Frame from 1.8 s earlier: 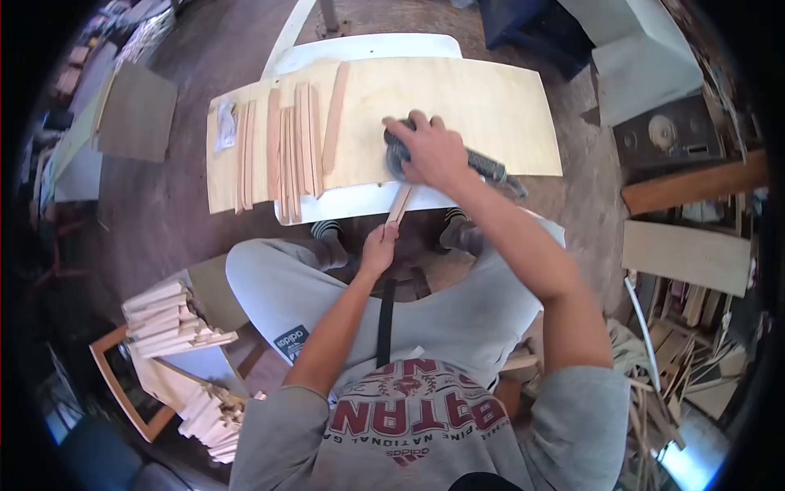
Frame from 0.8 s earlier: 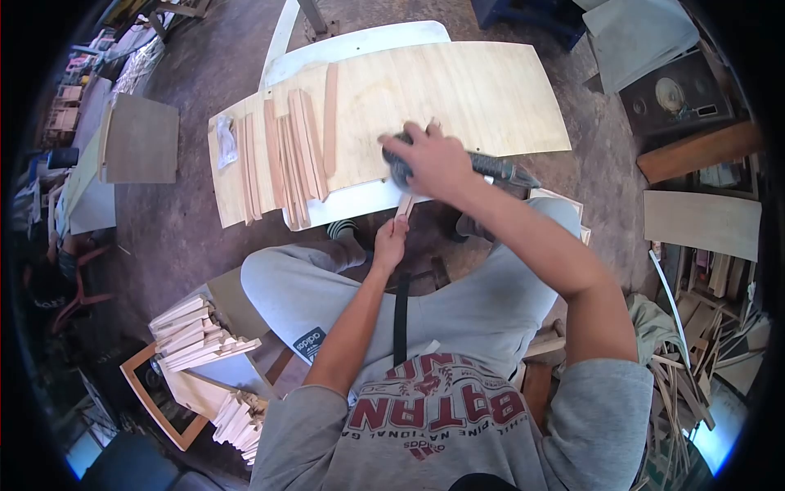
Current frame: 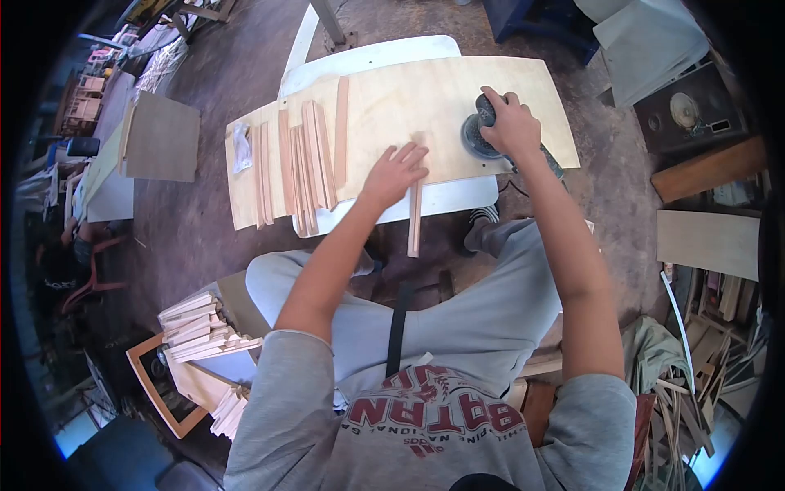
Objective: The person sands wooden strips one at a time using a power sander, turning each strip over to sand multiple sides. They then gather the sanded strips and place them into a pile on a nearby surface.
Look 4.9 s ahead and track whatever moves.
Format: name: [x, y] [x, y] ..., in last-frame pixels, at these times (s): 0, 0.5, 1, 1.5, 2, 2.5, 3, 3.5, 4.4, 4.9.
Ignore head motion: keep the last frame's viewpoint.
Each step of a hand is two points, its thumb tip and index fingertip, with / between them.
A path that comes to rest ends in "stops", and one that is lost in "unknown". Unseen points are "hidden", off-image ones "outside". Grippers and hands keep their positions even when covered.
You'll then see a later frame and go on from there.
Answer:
dark green orbital power sander: [492, 131] [482, 137] [395, 172] [388, 173] [392, 165] [397, 154] [407, 122] [457, 143] stops
light wooden strip: [416, 196] [396, 200] [398, 205] [398, 209] [399, 208] [397, 203] [382, 190] [262, 160] stops
light wooden strip: [286, 162] [286, 162] [286, 162] [286, 162] [286, 162] [286, 162] [286, 162] [286, 162] [270, 156] [399, 188]
left hand: [408, 176]/[423, 169] [394, 217]/[401, 227] [396, 219]/[404, 239] [400, 219]/[405, 239] [400, 220]/[405, 240] [399, 217]/[404, 238] [378, 217]/[386, 237] [270, 176]/[259, 170] [271, 174]/[278, 178] [393, 215]/[404, 229]
right hand: [491, 129]/[485, 90] [483, 135]/[476, 94] [400, 179]/[374, 142] [393, 183]/[362, 148] [398, 172]/[372, 134] [401, 159]/[377, 120] [408, 119]/[395, 79] [461, 142]/[450, 100] [465, 143]/[456, 101] [459, 145]/[447, 102]

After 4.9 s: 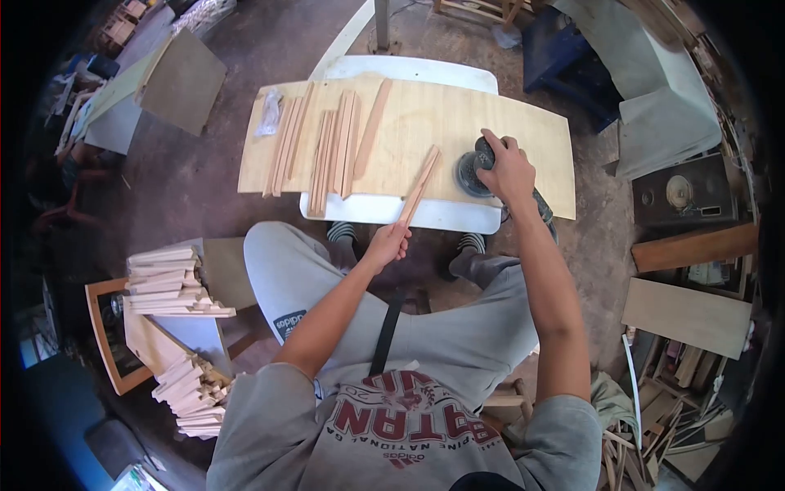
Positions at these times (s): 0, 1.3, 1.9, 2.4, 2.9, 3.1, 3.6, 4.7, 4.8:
dark green orbital power sander: [485, 171] [419, 175] [425, 161] [426, 162] [423, 173] [449, 141] [451, 159] [517, 167] [516, 166]
light wooden strip: [415, 196] [408, 210] [411, 205] [411, 205] [412, 206] [421, 191] [420, 202] [436, 200] [431, 184]
left hand: [404, 219]/[409, 235] [404, 224]/[405, 243] [405, 223]/[405, 241] [404, 225]/[405, 242] [402, 226]/[403, 246] [404, 227]/[404, 246] [403, 227]/[403, 247] [408, 196]/[414, 182] [404, 202]/[402, 190]
right hand: [484, 171]/[486, 131] [418, 183]/[397, 141] [423, 167]/[406, 126] [426, 166]/[408, 129] [419, 184]/[401, 144] [443, 143]/[431, 106] [446, 162]/[430, 131] [516, 164]/[519, 130] [518, 162]/[521, 129]

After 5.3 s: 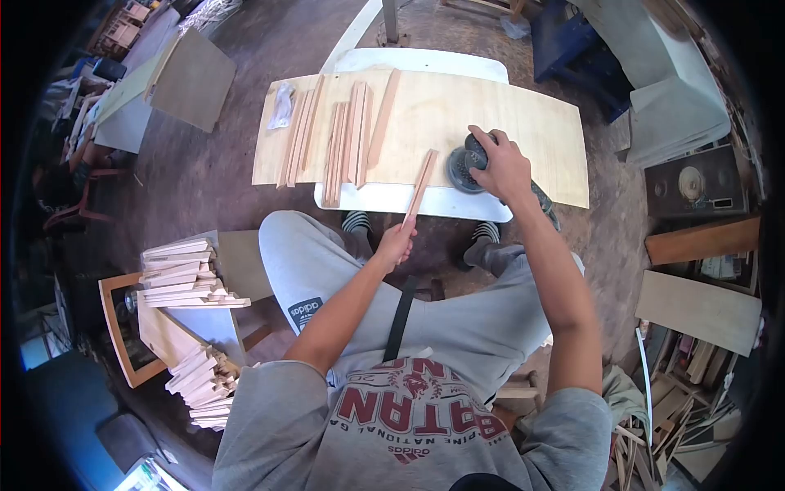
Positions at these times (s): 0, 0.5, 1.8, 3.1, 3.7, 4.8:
dark green orbital power sander: [475, 166] [431, 180] [426, 169] [509, 157] [512, 160] [463, 144]
light wooden strip: [417, 199] [419, 197] [418, 204] [314, 137] stops
light wooden strip: [331, 153] [331, 153] [331, 153] [331, 153] [332, 149] [435, 193]
left hand: [411, 219]/[414, 235] [419, 218]/[421, 231] [420, 216]/[421, 230] [316, 158]/[308, 160] [321, 173]/[313, 178] [426, 215]/[424, 229]
right hand: [477, 171]/[472, 129] [440, 193]/[420, 153] [429, 181]/[412, 141] [514, 158]/[516, 119] [513, 157]/[515, 121] [464, 147]/[447, 110]

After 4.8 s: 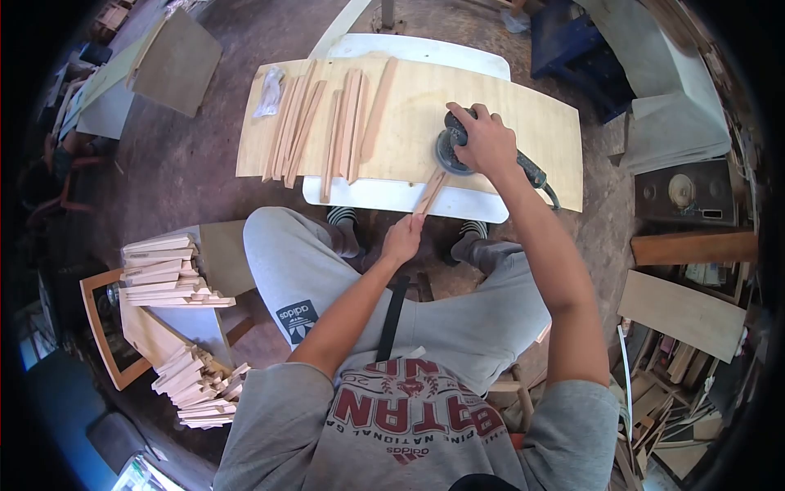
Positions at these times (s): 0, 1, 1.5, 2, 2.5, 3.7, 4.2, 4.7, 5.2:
dark green orbital power sander: [465, 145] [442, 163] [446, 172] [468, 163] [476, 149] [473, 151] [474, 180] [469, 161] [493, 144]
light wooden strip: [430, 191] [430, 195] [428, 200] [434, 194] [439, 190] [442, 191] [443, 192] [445, 195] [456, 187]
right hand: [465, 147]/[451, 108] [443, 172]/[429, 126] [445, 184]/[428, 142] [466, 166]/[456, 123] [471, 156]/[461, 116] [472, 157]/[466, 114] [473, 188]/[464, 141] [470, 166]/[463, 124] [490, 146]/[486, 107]

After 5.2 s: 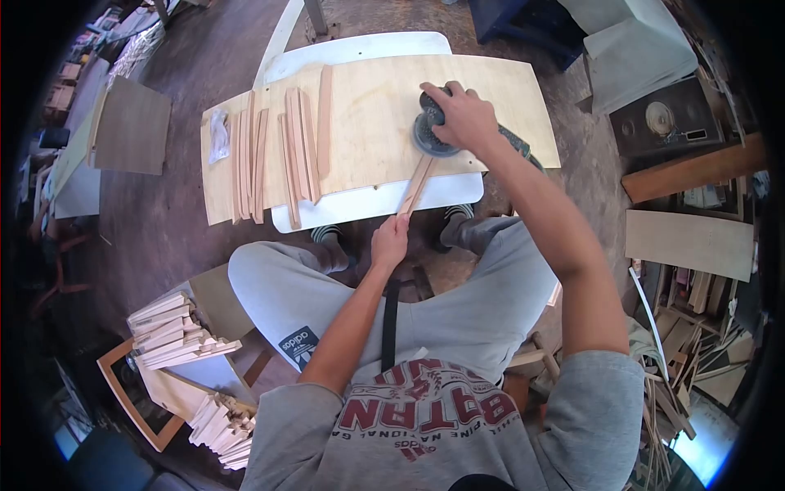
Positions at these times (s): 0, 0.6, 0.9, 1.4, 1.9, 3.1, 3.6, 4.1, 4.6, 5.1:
dark green orbital power sander: [443, 125] [424, 174] [445, 126] [444, 111] [446, 115] [421, 175] [419, 175] [494, 118] [499, 130] [489, 136]
light wooden strip: [418, 179] [414, 190] [418, 185] [421, 179] [420, 180] [415, 192] [415, 192] [385, 180] [391, 179] [401, 202]
left hand: [405, 214]/[402, 228] [404, 215]/[401, 229] [404, 218]/[401, 233] [403, 219]/[400, 234] [401, 219]/[400, 234] [403, 218]/[401, 233] [403, 217]/[401, 231] [392, 215]/[404, 238] [364, 165]/[371, 153] [402, 220]/[408, 233]
right hand: [441, 128]/[425, 90] [422, 185]/[398, 149] [442, 127]/[420, 94] [439, 114]/[419, 80] [445, 119]/[423, 84] [422, 185]/[398, 149] [418, 184]/[393, 146] [498, 112]/[498, 77] [501, 129]/[503, 93] [492, 130]/[492, 94]

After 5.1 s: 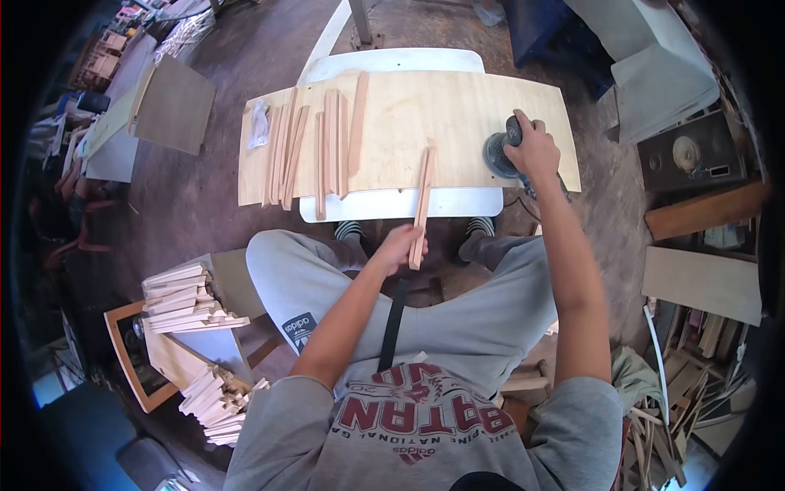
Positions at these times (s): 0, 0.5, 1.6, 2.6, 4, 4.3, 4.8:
dark green orbital power sander: [510, 152] [448, 179] [442, 147] [456, 170] [448, 142] [441, 158] [442, 145]
right hand: [514, 146]/[517, 112] [452, 190]/[436, 147] [445, 154]/[435, 113] [460, 177]/[449, 137] [448, 150]/[435, 110] [444, 168]/[430, 129] [444, 152]/[432, 112]

